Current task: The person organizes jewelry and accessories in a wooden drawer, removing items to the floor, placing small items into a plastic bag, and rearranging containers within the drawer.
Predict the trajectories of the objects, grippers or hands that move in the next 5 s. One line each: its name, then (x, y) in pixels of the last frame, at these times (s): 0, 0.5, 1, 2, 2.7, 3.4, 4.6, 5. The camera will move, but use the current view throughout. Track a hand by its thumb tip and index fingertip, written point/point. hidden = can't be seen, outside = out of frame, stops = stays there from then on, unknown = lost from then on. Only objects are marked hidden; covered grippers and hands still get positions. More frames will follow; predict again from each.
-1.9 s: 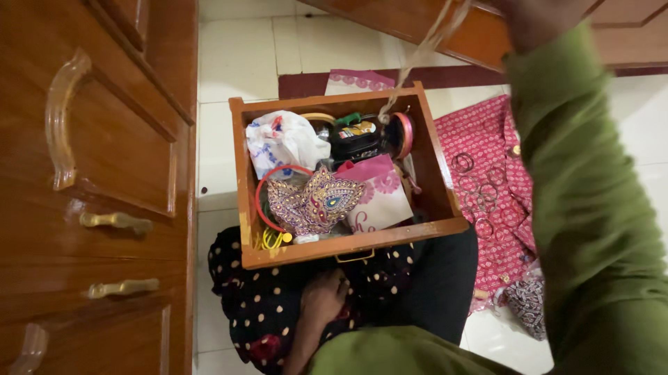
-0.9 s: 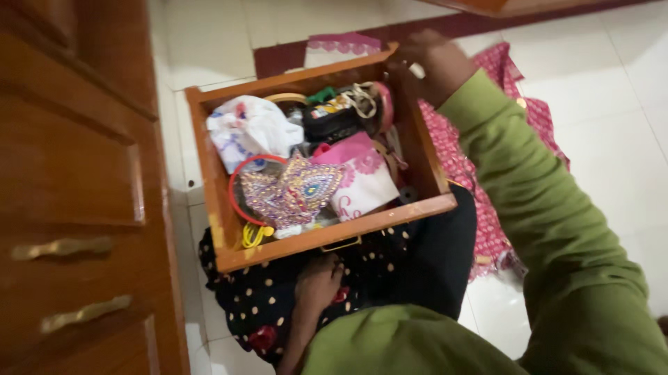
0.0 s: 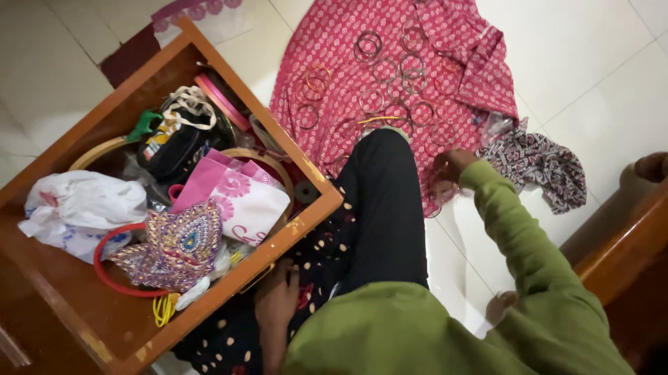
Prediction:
orange thread spool: (441, 186) (437, 186) (449, 118) (256, 167) hidden hidden (282, 170) (282, 170)
dark patterned cloth: (536, 167) (536, 167) (536, 167) (536, 167) (536, 167) (536, 167) (524, 176) (548, 168)
left hand: (295, 270)/(289, 264) (294, 271)/(289, 266) (298, 268)/(291, 262) (293, 266)/(286, 265) (312, 287)/(311, 291) (293, 271)/(289, 272) (289, 271)/(283, 268) (289, 274)/(282, 267)
right hand: (435, 175)/(426, 169) (434, 192)/(432, 186) (454, 127)/(453, 107) (282, 174)/(262, 156) (276, 181)/(257, 165) (296, 175)/(286, 164) (470, 197)/(490, 162) (553, 167)/(559, 170)

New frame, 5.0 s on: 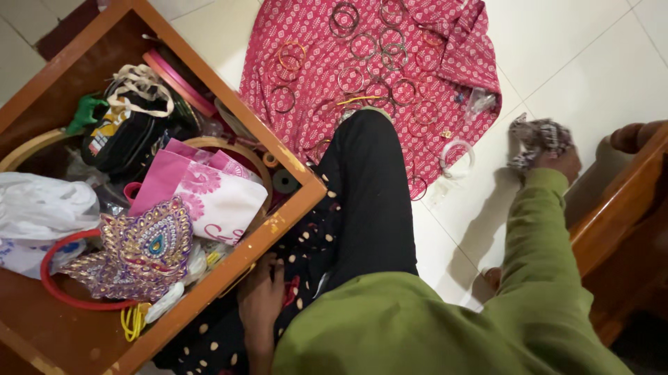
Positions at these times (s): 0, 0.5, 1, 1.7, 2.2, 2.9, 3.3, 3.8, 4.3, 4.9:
dark patterned cloth: (540, 143) (524, 182) stops
clear zip bag with white cord: (479, 101) (479, 101) (488, 103) (399, 164) (300, 245) (285, 249) (284, 248) (297, 257) (295, 252) (291, 250)
left hand: (280, 264)/(272, 257) (278, 263)/(271, 257) (279, 264)/(268, 260) (320, 249)/(318, 235) (308, 248)/(306, 236) (275, 250)/(270, 236) (272, 244)/(267, 234) (278, 249)/(276, 235) (285, 248)/(273, 236) (291, 247)/(279, 234)
right hand: (544, 141)/(550, 144) (481, 124)/(502, 127) (481, 99)/(489, 113) (422, 151)/(406, 141) (308, 226)/(308, 225) (298, 253)/(294, 255) (303, 263)/(301, 270) (302, 242)/(296, 239) stops

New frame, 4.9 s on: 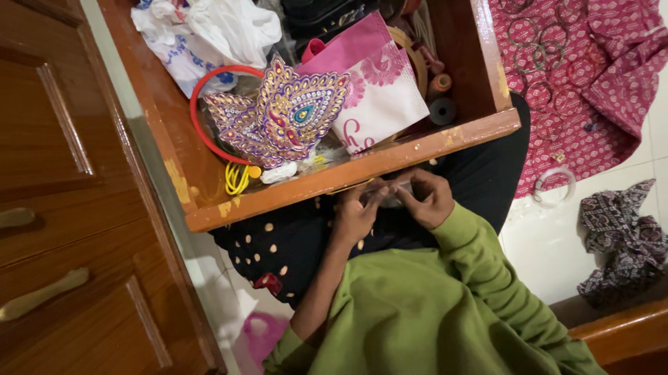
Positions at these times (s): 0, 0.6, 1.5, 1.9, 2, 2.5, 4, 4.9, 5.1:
clear zip bag with white cord: (390, 194) (395, 197) (393, 197) (400, 195) (406, 194) (439, 209) (334, 64) (333, 92) (339, 108)
left hand: (386, 192)/(377, 176) (381, 189)/(372, 174) (392, 196)/(387, 193) (388, 195)/(385, 194) (387, 192)/(384, 192) (376, 181)/(390, 180) (241, 150)/(243, 148) (252, 152)/(256, 160) (224, 162)/(228, 139)
right hand: (398, 189)/(396, 185) (409, 180)/(409, 185) (399, 200)/(399, 196) (414, 199)/(414, 197) (423, 195)/(423, 191) (465, 208)/(476, 206) (338, 110)/(341, 114) (329, 104)/(311, 84) (334, 122)/(312, 102)

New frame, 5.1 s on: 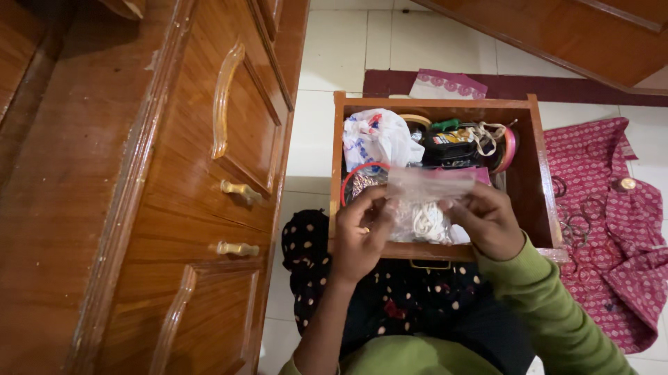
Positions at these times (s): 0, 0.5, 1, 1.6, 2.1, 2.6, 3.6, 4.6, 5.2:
clear zip bag with white cord: (428, 205) (426, 197) (405, 185) hidden hidden hidden (330, 227) stops
small dark trinket: (610, 306) (610, 306) (610, 306) (610, 306) (610, 306) (610, 306) (610, 306) (610, 306) (636, 317)
left hand: (395, 206)/(398, 195) (403, 220)/(399, 195) (309, 219)/(303, 211) (320, 243)/(317, 239) (319, 245)/(318, 241) (317, 244)/(316, 240) (328, 256)/(322, 249) (314, 266)/(305, 258) (319, 268)/(308, 259)
right hand: (446, 209)/(434, 194) (441, 208)/(444, 162) (414, 187)/(415, 164) (336, 204)/(341, 186) (346, 222)/(342, 213) (358, 239)/(350, 224) (542, 248)/(552, 267) (616, 311)/(640, 303) (637, 308)/(643, 305)

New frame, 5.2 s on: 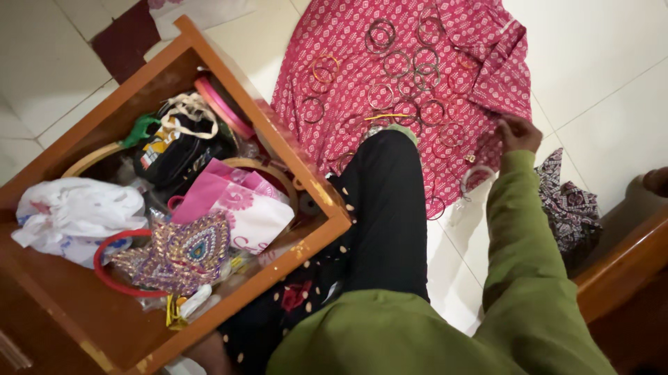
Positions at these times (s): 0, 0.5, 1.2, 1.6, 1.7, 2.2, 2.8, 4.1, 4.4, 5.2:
small dark trinket: (501, 123) (494, 63) (86, 273) hidden hidden hidden hidden hidden hidden hidden
coil of clear nylon line: (478, 182) (478, 182) (478, 182) (478, 182) (478, 182) (478, 182) (478, 182) (465, 198) (471, 184) (421, 119)
left hand: (207, 303)/(192, 301) (197, 306)/(175, 307) (176, 315)/(175, 308) (154, 327)/(150, 319) (154, 331)/(140, 324) (159, 329)/(153, 320) (194, 316)/(182, 318) (166, 325)/(161, 326) (172, 329)/(166, 326) (149, 357)/(140, 350)
right hand: (496, 117)/(500, 110) (506, 60)/(508, 59) (113, 275)/(96, 268) (78, 340)/(69, 333) (83, 328)/(75, 321) (95, 295)/(89, 295) (451, 84)/(453, 73) (476, 197)/(476, 190) (477, 184)/(476, 172) (437, 138)/(436, 120)

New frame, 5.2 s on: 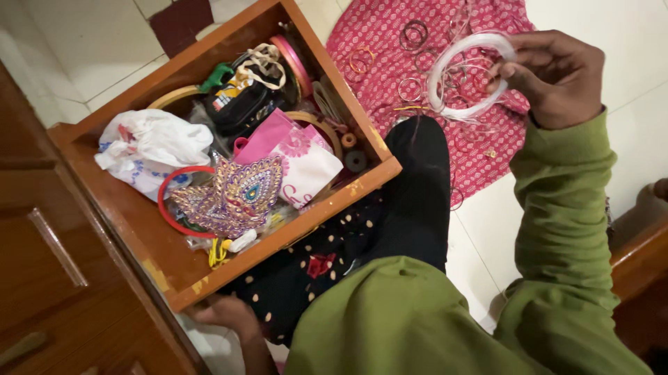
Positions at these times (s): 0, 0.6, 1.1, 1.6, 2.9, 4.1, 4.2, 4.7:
coil of clear nylon line: (472, 75) (436, 104) (431, 116) (422, 119) (415, 142) (405, 168) (411, 168) (411, 153)
left hand: (202, 279)/(192, 276) (306, 255)/(270, 235) (363, 200)/(369, 201) (335, 212)/(340, 214) (380, 224)/(376, 222) (367, 205)/(362, 203) (363, 215)/(353, 215) (352, 257)/(341, 253)
right hand: (504, 64)/(505, 46) (465, 88)/(463, 66) (461, 98)/(457, 84) (456, 103)/(452, 86) (453, 132)/(453, 113) (445, 177)/(442, 156) (452, 164)/(450, 146) (439, 135)/(434, 121)

